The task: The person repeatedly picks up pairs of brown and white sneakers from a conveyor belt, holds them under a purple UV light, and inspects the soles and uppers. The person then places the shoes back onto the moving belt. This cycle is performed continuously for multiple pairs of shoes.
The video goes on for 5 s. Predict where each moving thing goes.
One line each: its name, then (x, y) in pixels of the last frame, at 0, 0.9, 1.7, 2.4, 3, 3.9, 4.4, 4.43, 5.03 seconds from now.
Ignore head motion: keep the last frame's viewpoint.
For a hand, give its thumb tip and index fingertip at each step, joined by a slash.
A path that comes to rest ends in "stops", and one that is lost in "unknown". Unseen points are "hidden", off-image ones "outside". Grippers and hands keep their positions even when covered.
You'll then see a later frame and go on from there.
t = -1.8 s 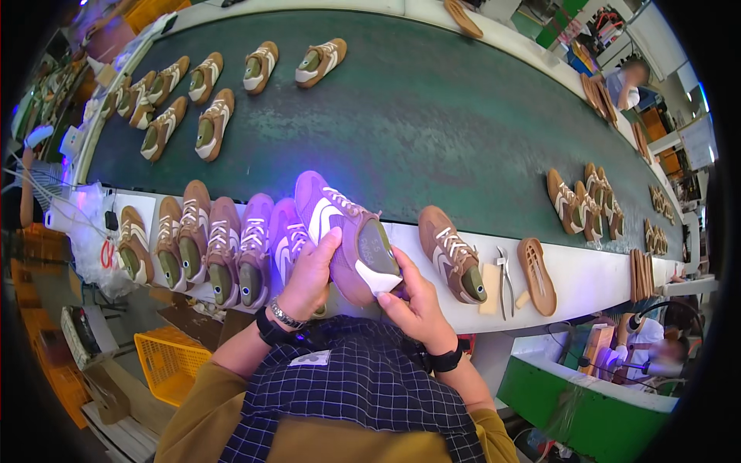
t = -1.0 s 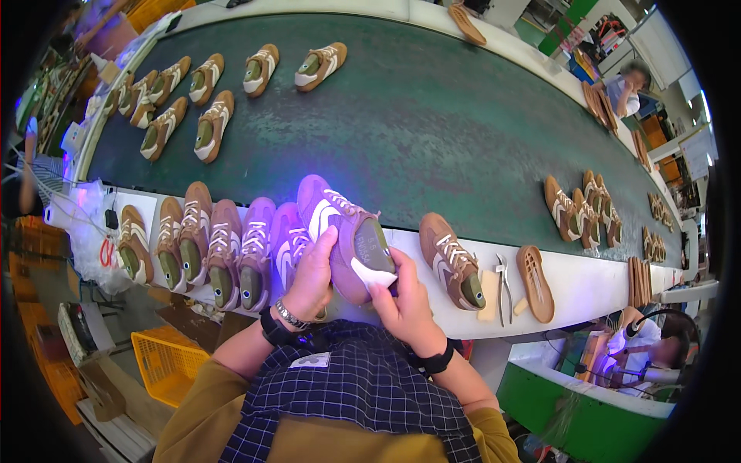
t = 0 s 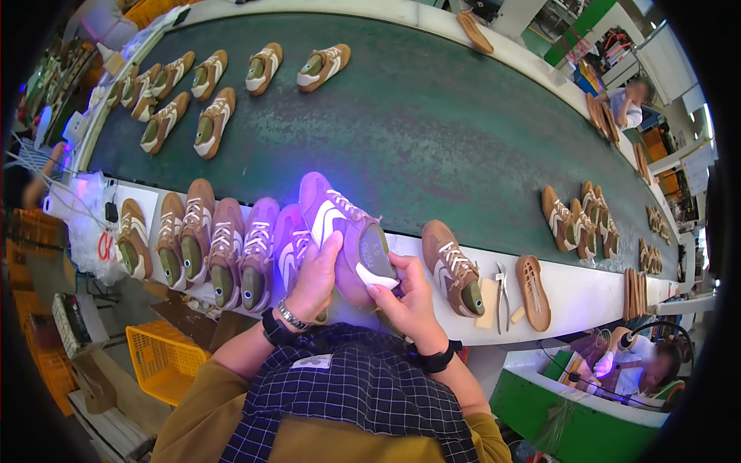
brown and white sneaker: (346, 240) (347, 241) (350, 237) (350, 244) (299, 142) (369, 77) stops
brown and white sneaker: hidden hidden hidden (395, 297) (392, 280) (301, 140) stops
left hand: (337, 236)/(346, 225) (337, 238)/(349, 231) (344, 233)/(354, 224) (333, 232)/(349, 228) (266, 146)/(275, 152) (298, 252)/(292, 236) (316, 246)/(311, 226) (320, 246)/(315, 227) (429, 230)/(428, 212)
right hand: (372, 287)/(386, 259) (375, 297)/(387, 265) (396, 265)/(404, 255) (385, 312)/(410, 276) (388, 314)/(414, 269) (372, 139)/(366, 146) (537, 226)/(552, 223) (539, 229)/(556, 226) (538, 220)/(535, 218)

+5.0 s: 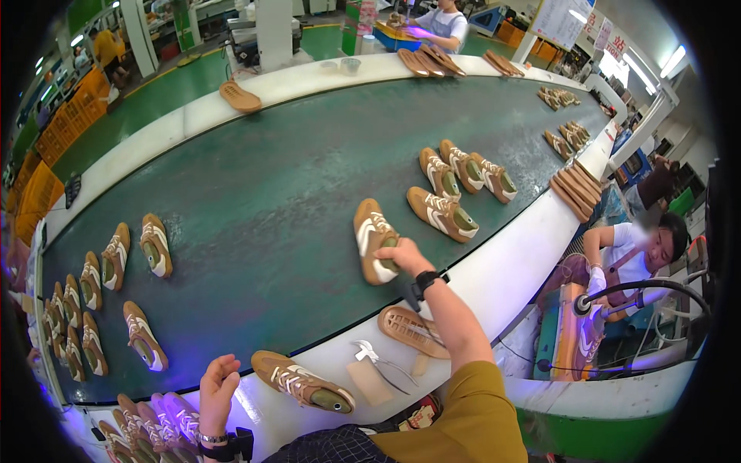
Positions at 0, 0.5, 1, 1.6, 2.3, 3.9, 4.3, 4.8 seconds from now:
brown and white sneaker: (375, 241) (249, 337) (227, 375) (227, 400) (211, 416) (228, 386) (220, 397) (222, 412)
brown and white sneaker: (441, 214) (441, 214) (435, 216) (363, 278) (262, 429) (272, 424) stops
brown and white sneaker: (439, 174) (439, 174) (439, 174) (439, 174) (439, 174) (391, 248) (311, 348) (258, 403)
left hand: (235, 378)/(231, 359) (227, 349)/(243, 330) (210, 386)/(220, 368) (216, 405)/(230, 391) (197, 421)/(218, 407) (208, 395)/(233, 385) (197, 403)/(233, 390) (210, 414)/(223, 408)
right hand: (379, 254)/(381, 248) (320, 315)/(309, 296) (440, 237)/(452, 214) (376, 284)/(372, 279) (282, 430)/(286, 414) (396, 254)/(389, 250) (336, 371)/(307, 345) (298, 431)/(277, 391)

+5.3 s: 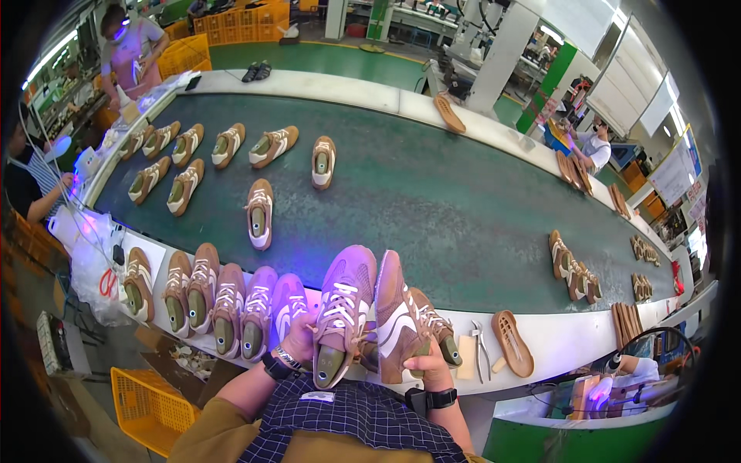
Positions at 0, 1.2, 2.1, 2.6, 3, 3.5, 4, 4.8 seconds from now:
brown and white sneaker: (343, 315) (327, 297) (309, 284) (309, 285) (306, 287) (281, 223) (292, 209) (292, 209)
brown and white sneaker: (399, 317) (383, 323) (417, 306) (415, 306) (417, 308) (385, 311) (386, 294) (347, 163)
left hand: (316, 315)/(346, 313) (304, 297)/(330, 294) (305, 285)/(310, 275) (308, 286)/(313, 275) (305, 290)/(311, 280) (264, 222)/(281, 220) (256, 269)/(258, 261) (295, 310)/(301, 303)
right hand: (410, 364)/(406, 317) (404, 343)/(382, 306) (424, 313)/(424, 294) (421, 313)/(420, 295) (419, 315)/(419, 296) (407, 318)/(385, 307) (409, 295)/(388, 288) (428, 290)/(420, 291)

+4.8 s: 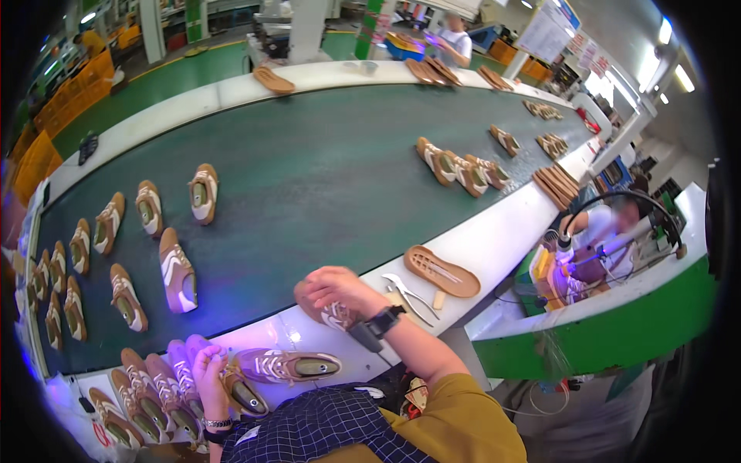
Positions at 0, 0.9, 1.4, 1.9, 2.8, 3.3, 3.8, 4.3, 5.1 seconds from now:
brown and white sneaker: (287, 366) (298, 364) (299, 358) (298, 362) (274, 369) (283, 360) (273, 359) (256, 383) (256, 373)
brown and white sneaker: (435, 161) (434, 154) (430, 160) (415, 194) (364, 299) (335, 344) (326, 335) (305, 344) (321, 332)
left hand: (218, 359)/(219, 351) (297, 371)/(271, 355) (303, 367)/(274, 350) (302, 366)/(296, 360) (284, 384)/(268, 356) (298, 382)/(259, 352) (266, 389)/(255, 348) (260, 405)/(242, 356) (271, 400)/(243, 347)
right hand: (315, 276)/(311, 280) (437, 176)/(452, 168) (434, 174)/(445, 174) (419, 203)/(420, 202) (400, 331)/(366, 302) (355, 367)/(335, 344) (359, 363)/(337, 330) (351, 366)/(317, 338) (366, 363)/(340, 309)

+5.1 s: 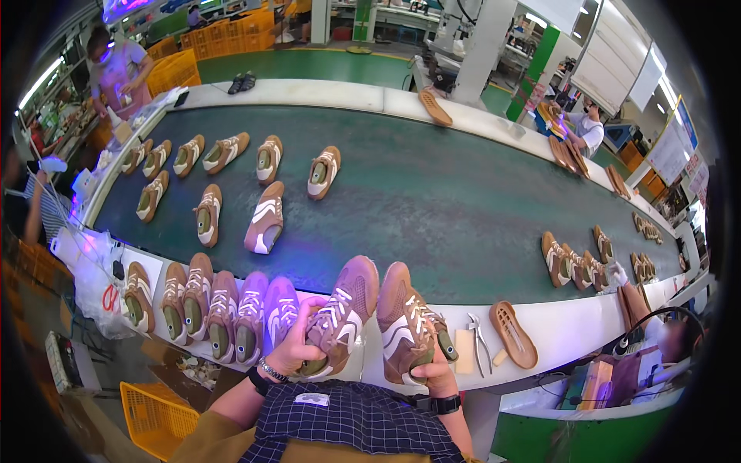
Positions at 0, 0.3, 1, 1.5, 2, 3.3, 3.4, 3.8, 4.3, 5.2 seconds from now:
brown and white sneaker: (342, 317) (339, 310) (334, 320) (351, 345) stops
brown and white sneaker: (403, 323) (402, 315) (394, 323) (394, 343) (392, 339) (391, 312) (391, 315) (392, 320) (420, 302) (412, 306)
brown and white sneaker: (280, 315) (280, 315) (280, 315) (288, 323) (295, 327) (332, 310) (338, 318) (334, 318) (307, 294) (309, 297)
left hand: (322, 356)/(328, 302) (315, 350)/(323, 296) (312, 350)/(323, 304) (311, 350)/(289, 318) (292, 351)/(283, 323) (308, 334)/(320, 293) (318, 324)/(329, 294) (317, 309)/(332, 291) (297, 294)/(300, 278) (302, 296)/(304, 283)
right hand: (419, 372)/(421, 319) (421, 367)/(417, 313) (417, 363)/(405, 327) (411, 373)/(409, 336) (411, 370)/(406, 331) (411, 346)/(403, 306) (420, 326)/(399, 301) (415, 332)/(402, 296) (426, 306)/(426, 292) (415, 309)/(416, 298)

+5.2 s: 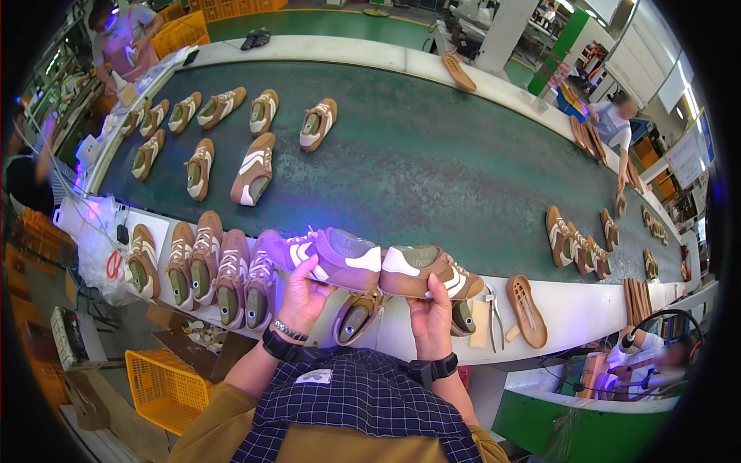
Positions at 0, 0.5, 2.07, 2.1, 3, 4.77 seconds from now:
brown and white sneaker: (360, 313) (360, 313) (360, 313) (360, 313) (360, 313) (345, 284)
brown and white sneaker: (430, 273) (428, 274) (433, 269) (432, 269) (439, 278) (407, 143)
brown and white sneaker: (322, 258) (322, 258) (328, 252) (328, 252) (336, 253) (323, 184)
left hand: (316, 258)/(318, 244) (316, 258)/(319, 245) (322, 251)/(324, 243) (322, 251)/(324, 243) (323, 250)/(327, 236) (352, 307)/(333, 276)
right hand: (433, 277)/(433, 264) (432, 277)/(432, 265) (435, 270)/(432, 258) (434, 270)/(432, 258) (443, 283)/(442, 260) (552, 248)/(562, 248)

